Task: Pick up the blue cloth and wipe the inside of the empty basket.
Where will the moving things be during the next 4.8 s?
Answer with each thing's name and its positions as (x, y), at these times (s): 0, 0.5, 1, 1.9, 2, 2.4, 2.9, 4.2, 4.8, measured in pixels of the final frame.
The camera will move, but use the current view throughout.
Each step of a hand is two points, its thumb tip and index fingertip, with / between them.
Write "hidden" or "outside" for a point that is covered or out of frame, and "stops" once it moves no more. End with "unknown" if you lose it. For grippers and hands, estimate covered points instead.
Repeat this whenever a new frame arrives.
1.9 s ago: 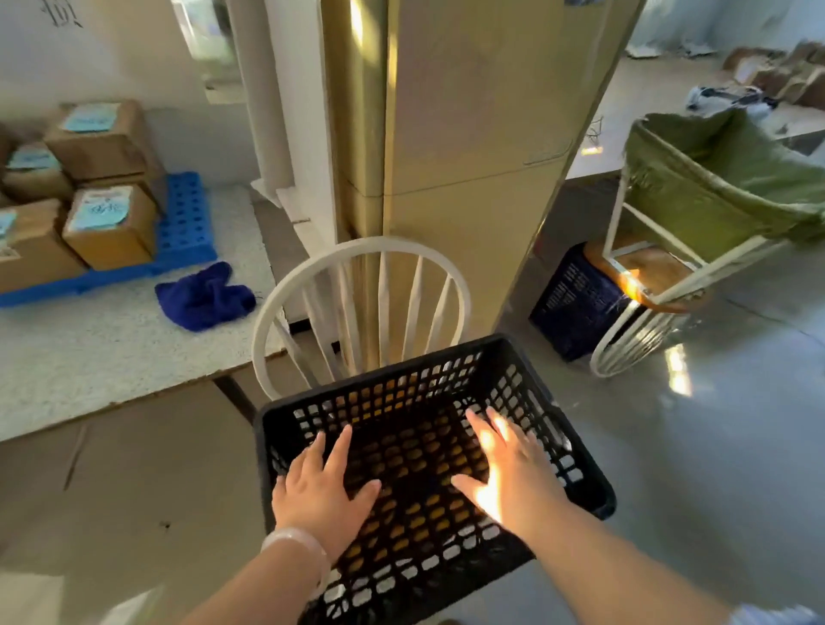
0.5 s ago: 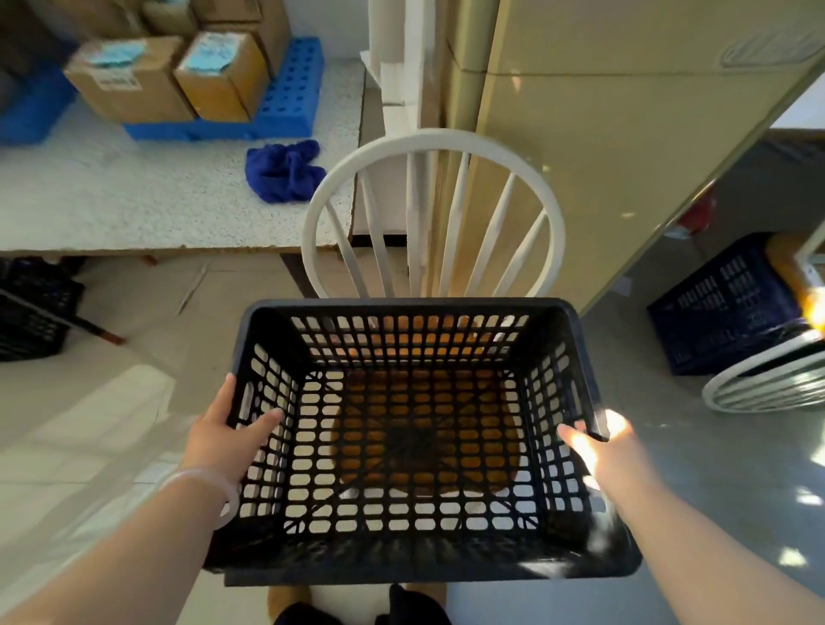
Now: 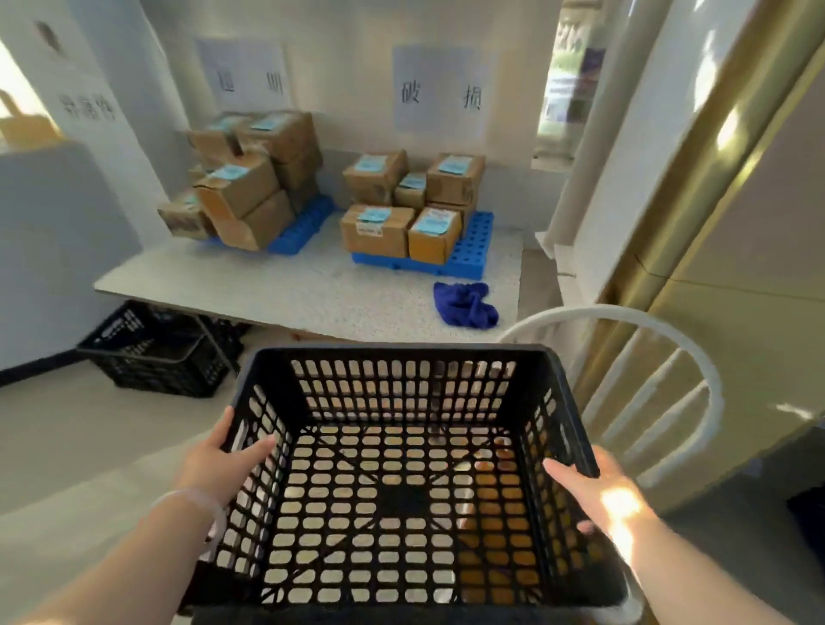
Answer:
black plastic basket: (405, 483) (261, 374) (279, 306) (295, 283) (308, 276) stops
blue cloth: (464, 305) (464, 305) (464, 305) (464, 305) (464, 305) (464, 305) (464, 305) (369, 163) (255, 220)
left hand: (278, 437)/(233, 408) (112, 293)/(79, 275) (162, 227)/(138, 221) (213, 217)/(196, 189) (226, 218)/(215, 182) (281, 233)/(290, 193) (362, 238)/(369, 204) (347, 215)/(350, 192) (264, 210)/(272, 202)
right hand: (546, 460)/(567, 458) (378, 323)/(406, 328) (358, 244)/(382, 259) (333, 239)/(389, 218) (320, 235)/(364, 202) (287, 242)/(318, 207) (405, 220)/(431, 207) (381, 158)/(388, 144) (275, 218)/(292, 210)

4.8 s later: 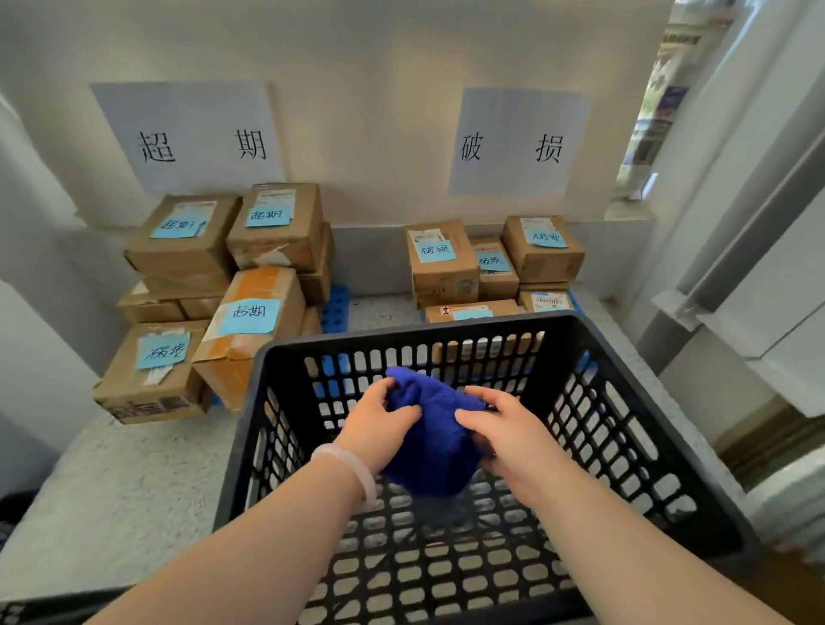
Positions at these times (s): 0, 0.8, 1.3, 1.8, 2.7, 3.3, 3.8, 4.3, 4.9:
blue cloth: (432, 436) (431, 436) (311, 389) (313, 387) (340, 382) (529, 345) (357, 392) (331, 392) (521, 356)
left hand: (419, 402)/(404, 373) (398, 386)/(384, 361) (272, 361)/(262, 331) (261, 356)/(256, 334) (268, 365)/(265, 339) (294, 355)/(275, 335) (288, 370)/(267, 333) (289, 374)/(264, 338) (307, 389)/(271, 337)
right hand: (452, 415)/(462, 387) (417, 412)/(446, 384) (307, 384)/(358, 333) (284, 402)/(292, 380) (347, 369)/(379, 352) (538, 334)/(576, 342) (344, 389)/(371, 385) (332, 386)/(350, 383) (531, 354)/(559, 353)

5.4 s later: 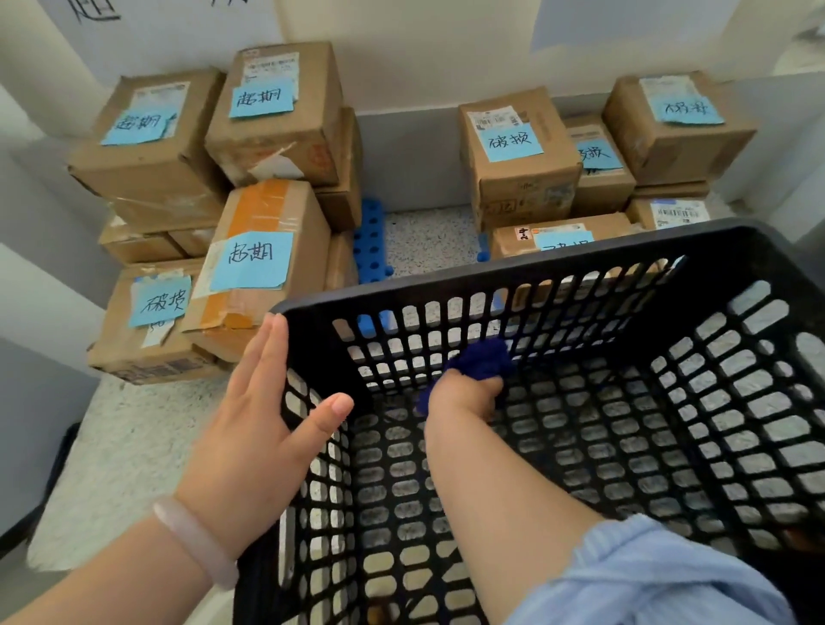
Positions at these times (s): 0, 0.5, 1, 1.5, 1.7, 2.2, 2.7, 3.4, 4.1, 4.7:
blue cloth: (472, 369) (396, 396) (637, 331) (486, 377) (353, 400) (293, 356) (332, 451) (317, 403) outside (332, 390)
left hand: (346, 398)/(280, 298) (336, 398)/(269, 305) (340, 398)/(280, 305) (329, 371)/(279, 302) (314, 359)/(274, 304) (238, 408)/(222, 362) (266, 460)/(227, 395) (244, 452)/(216, 386) (259, 443)/(215, 391) (271, 444)/(214, 393)
right hand: (456, 377)/(485, 372) (385, 370)/(387, 388) (665, 317)/(671, 331) (463, 380)/(474, 379) (345, 393)/(352, 386) (269, 328)/(254, 325) (300, 502)/(301, 483) (295, 411)/(315, 388) outside (334, 381)/(350, 352)

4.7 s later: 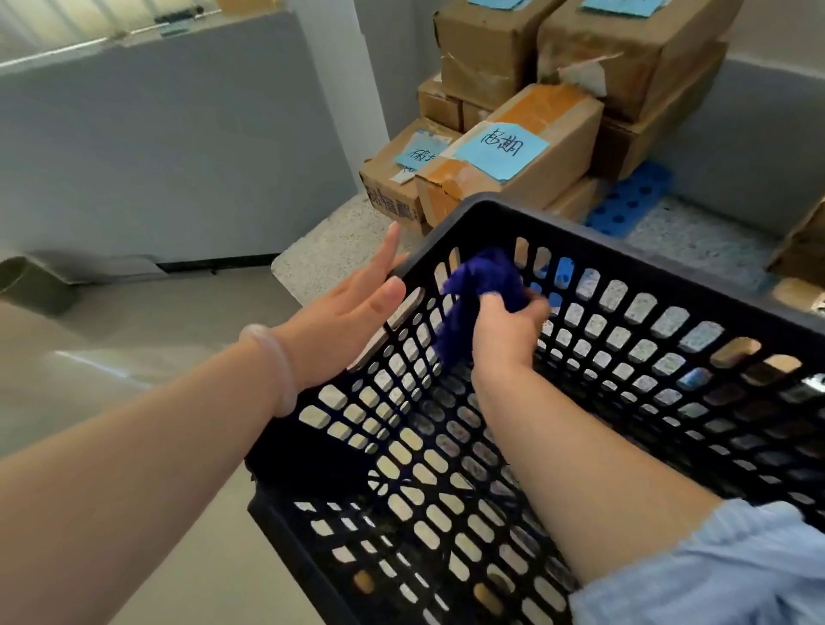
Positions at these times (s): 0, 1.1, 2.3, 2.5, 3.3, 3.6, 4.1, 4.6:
blue cloth: (477, 296) (476, 319) (416, 418) (459, 316) (409, 348) (416, 368) (468, 248) (384, 379)
left hand: (404, 270)/(402, 219) (402, 277)/(399, 221) (399, 276)/(400, 220) (402, 280)/(414, 235) stops
right hand: (484, 290)/(515, 280) (479, 315)/(498, 295) (433, 398)/(432, 379) (470, 302)/(479, 283) (391, 362)/(393, 347) (403, 403)/(399, 383) (465, 265)/(480, 226) (364, 413)/(371, 404)

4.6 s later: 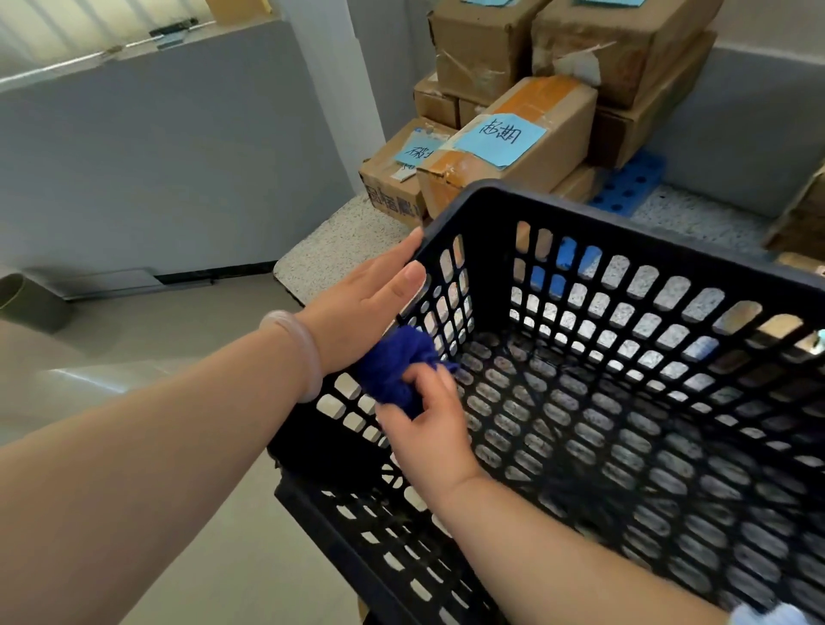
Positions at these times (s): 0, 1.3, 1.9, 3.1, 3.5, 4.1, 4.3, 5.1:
blue cloth: (397, 366) (444, 373) (375, 442) outside outside outside outside outside
left hand: (419, 261)/(422, 226) (417, 258)/(421, 224) (419, 267)/(422, 226) outside outside outside outside outside
right hand: (379, 401)/(386, 391) (426, 386)/(431, 366) (373, 437)/(362, 409) outside outside outside outside unknown

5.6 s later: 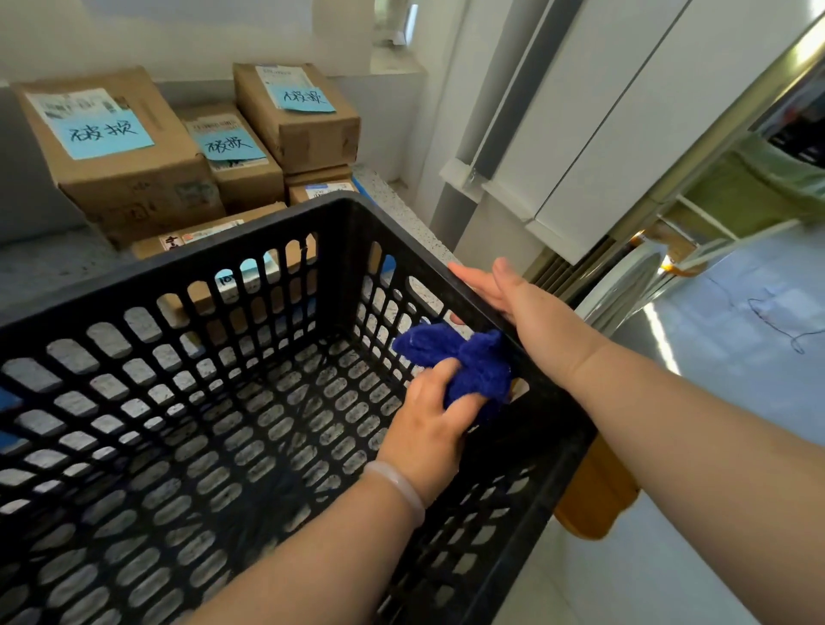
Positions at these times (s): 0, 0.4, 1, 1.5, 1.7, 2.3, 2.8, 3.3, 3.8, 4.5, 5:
blue cloth: (462, 363) (433, 410) (362, 251) (478, 374) (500, 395) (458, 437) (358, 315) (425, 354) (463, 427) (345, 306) (438, 434)
left hand: (463, 419)/(483, 386) (432, 454)/(452, 420) (380, 256)/(378, 226) (501, 385)/(504, 352) (520, 415)/(528, 378) (470, 465)/(480, 440) (357, 303)/(348, 277) (448, 359)/(447, 333) (473, 458)/(485, 430) (336, 296)/(314, 279) (450, 470)/(469, 441)
right hand: (496, 247)/(440, 263) (494, 253)/(439, 259) (488, 258)/(442, 258) (483, 256)/(440, 257) (480, 256)/(439, 257) (480, 264)/(444, 254) (479, 264)/(444, 250) (470, 272)/(442, 254) stops

